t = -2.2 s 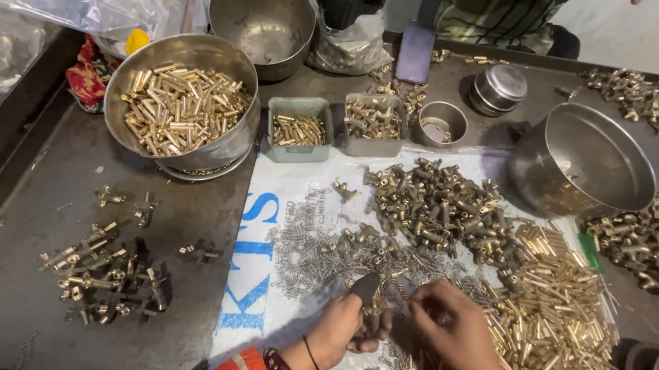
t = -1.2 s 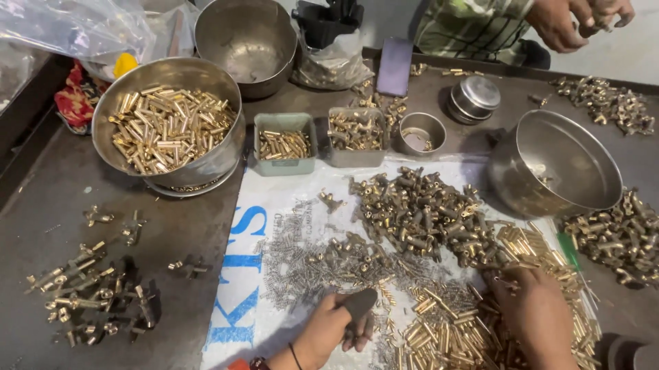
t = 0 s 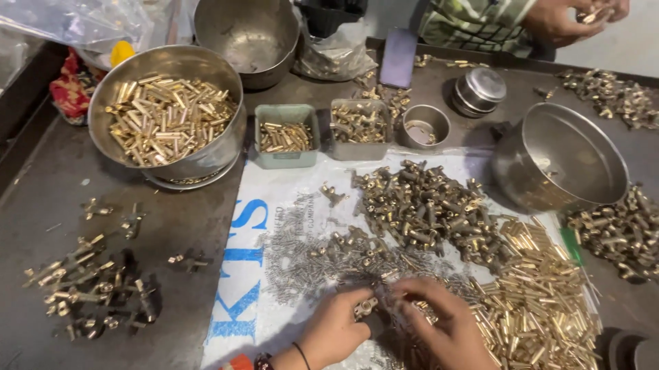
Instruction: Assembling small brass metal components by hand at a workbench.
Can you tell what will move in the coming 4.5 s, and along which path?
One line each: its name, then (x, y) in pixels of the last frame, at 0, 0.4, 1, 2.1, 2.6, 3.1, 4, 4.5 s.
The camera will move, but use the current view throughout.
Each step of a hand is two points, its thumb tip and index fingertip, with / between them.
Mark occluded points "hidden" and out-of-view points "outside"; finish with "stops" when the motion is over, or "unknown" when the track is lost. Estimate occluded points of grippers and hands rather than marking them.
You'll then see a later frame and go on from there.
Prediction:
bunch of brass fittings: (367, 307) (369, 313) (372, 306) (361, 314) (357, 315) (358, 328) (368, 306) (344, 273)
left hand: (371, 324)/(378, 297) (373, 328)/(374, 314) (373, 324)/(382, 310) (361, 293)/(372, 307) (356, 287)/(368, 306) (364, 297)/(373, 309) (385, 325)/(390, 304) (349, 287)/(352, 269)
right hand: (403, 309)/(400, 286) (401, 306)/(400, 296) (472, 291)/(470, 273) (392, 300)/(388, 284) (390, 305)/(385, 289) (376, 321)/(379, 309) (441, 278)/(440, 267) (386, 324)/(378, 303)

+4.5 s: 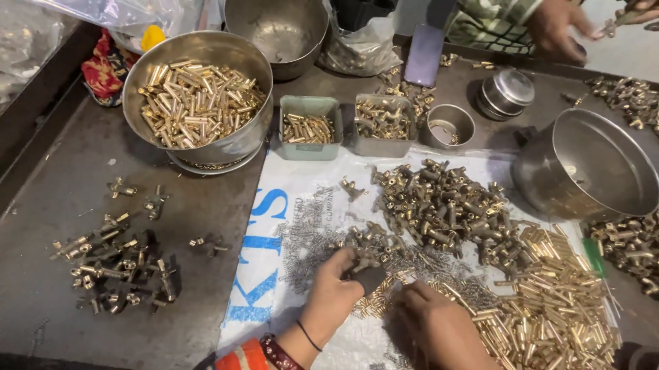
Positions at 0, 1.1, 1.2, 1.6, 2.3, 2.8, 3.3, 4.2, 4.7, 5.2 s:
bunch of brass fittings: (362, 265) (370, 280) (373, 278) (380, 295) (381, 306) (372, 329) (377, 310) (367, 316) (371, 300) (366, 279)
left hand: (368, 279)/(371, 261) (379, 298)/(385, 279) (380, 293)/(384, 275) (385, 312)/(392, 292) (390, 320)/(395, 306) (399, 307)/(404, 319) (383, 290)/(393, 302) (371, 285)/(378, 289) (384, 308)/(388, 307) (376, 289)/(380, 271)
right hand: (402, 318)/(395, 297) (445, 265)/(445, 256) (431, 271)/(434, 259) (432, 275)/(438, 261) (403, 304)/(405, 294) (405, 314)/(403, 295) (408, 295)/(410, 279) (392, 310)/(391, 296) (406, 259)/(402, 241) (403, 313)/(406, 300)

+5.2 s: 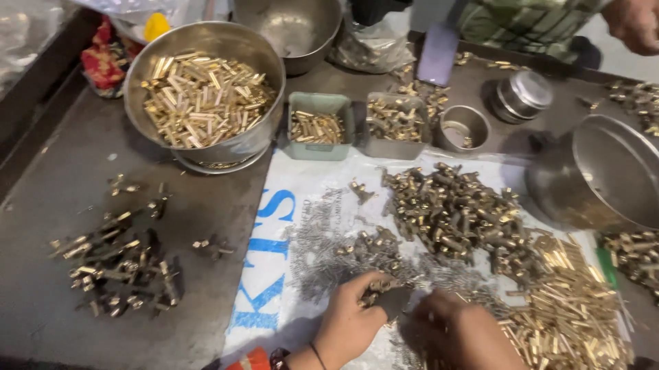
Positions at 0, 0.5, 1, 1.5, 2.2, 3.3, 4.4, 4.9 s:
bunch of brass fittings: (378, 290) (378, 292) (386, 312) (378, 294) (397, 324) (391, 326) (380, 334) (377, 332)
left hand: (388, 301)/(392, 282) (389, 305)/(399, 281) (396, 325)/(403, 294) (397, 311)/(399, 295) (416, 337)/(412, 323) (402, 340)/(403, 323) (394, 304)/(406, 322) (385, 293)/(401, 303)
right hand: (414, 324)/(416, 311) (402, 334)/(409, 318) (421, 314)/(418, 298) (477, 300)/(482, 294) (456, 295)/(469, 289) (420, 326)/(417, 315) (426, 309)/(424, 296) (408, 327)/(408, 313)

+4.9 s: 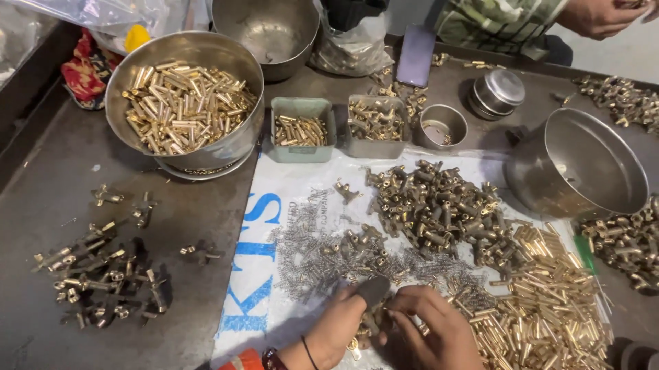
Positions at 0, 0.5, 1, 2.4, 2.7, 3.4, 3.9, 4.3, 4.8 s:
bunch of brass fittings: (369, 327) (371, 336) (383, 316) (352, 275) (343, 270) (372, 281) (371, 285) (377, 302) (383, 286)
left hand: (375, 288)/(391, 297) (389, 301)/(398, 318) (401, 329)/(408, 325) (368, 286)/(378, 273) (355, 275)/(365, 264) (382, 295)/(387, 270) (387, 299)/(385, 279) (391, 321)/(397, 296) (392, 301)/(397, 282)
right hand: (398, 319)/(397, 306) (405, 320)/(411, 316) (436, 249)/(444, 235) (400, 307)/(396, 287) (384, 270)/(380, 251) (408, 293)/(409, 281) (412, 298)/(410, 281) (411, 307)/(406, 297) (502, 287)/(503, 274)

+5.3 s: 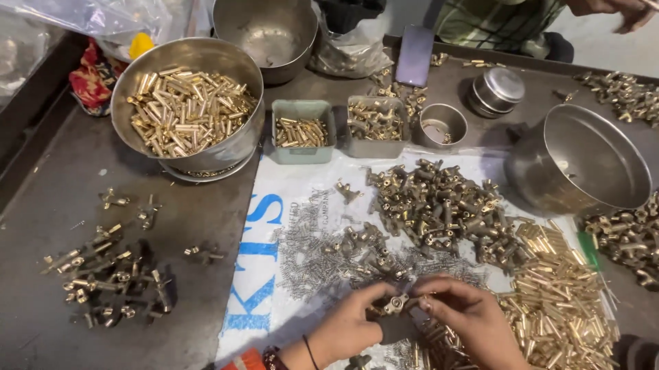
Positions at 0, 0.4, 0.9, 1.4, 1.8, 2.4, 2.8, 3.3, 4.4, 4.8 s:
bunch of brass fittings: (391, 305) (390, 314) (388, 316) (372, 319) (372, 320) (367, 326) (367, 328) (365, 292) (200, 221) hidden
left hand: (401, 325)/(405, 304) (405, 327)/(406, 314) (402, 330)/(410, 324) (380, 286)/(393, 306) (373, 284)/(387, 303) (371, 285)/(388, 288) (379, 286)/(392, 296) (351, 259)/(382, 276) (191, 224)/(200, 206) (274, 227)/(282, 198)
right hand: (427, 306)/(419, 295) (415, 300)/(411, 294) (408, 312)/(401, 301) (440, 296)/(438, 283) (423, 293)/(422, 278) (390, 315)/(391, 303) (394, 318)/(394, 307) (386, 337)/(392, 326) (464, 308)/(463, 292) (439, 317)/(438, 301)

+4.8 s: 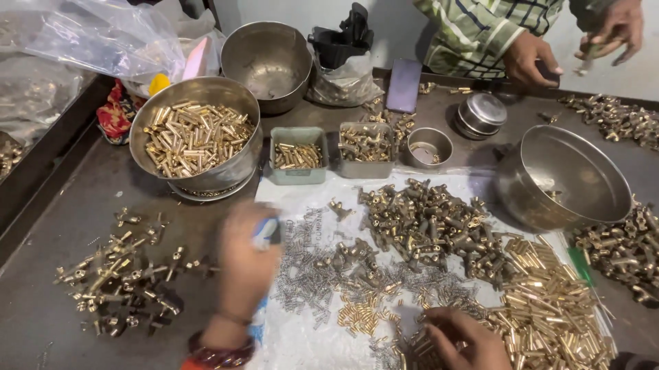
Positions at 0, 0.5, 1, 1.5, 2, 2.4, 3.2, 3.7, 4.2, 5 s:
cross-shaped brass fitting: (340, 210) (350, 206) (301, 320) outside outside (394, 368) outside outside outside outside
left hand: (267, 240)/(274, 214) (341, 216)/(350, 203) (307, 339)/(315, 312) outside outside outside outside outside outside outside
right hand: (430, 331)/(429, 316) (454, 327)/(453, 317) (414, 346)/(404, 327) (408, 355)/(395, 341) outside/(384, 367) (413, 369)/(405, 362) (419, 364)/(409, 348) (399, 367)/(398, 366) outside outside

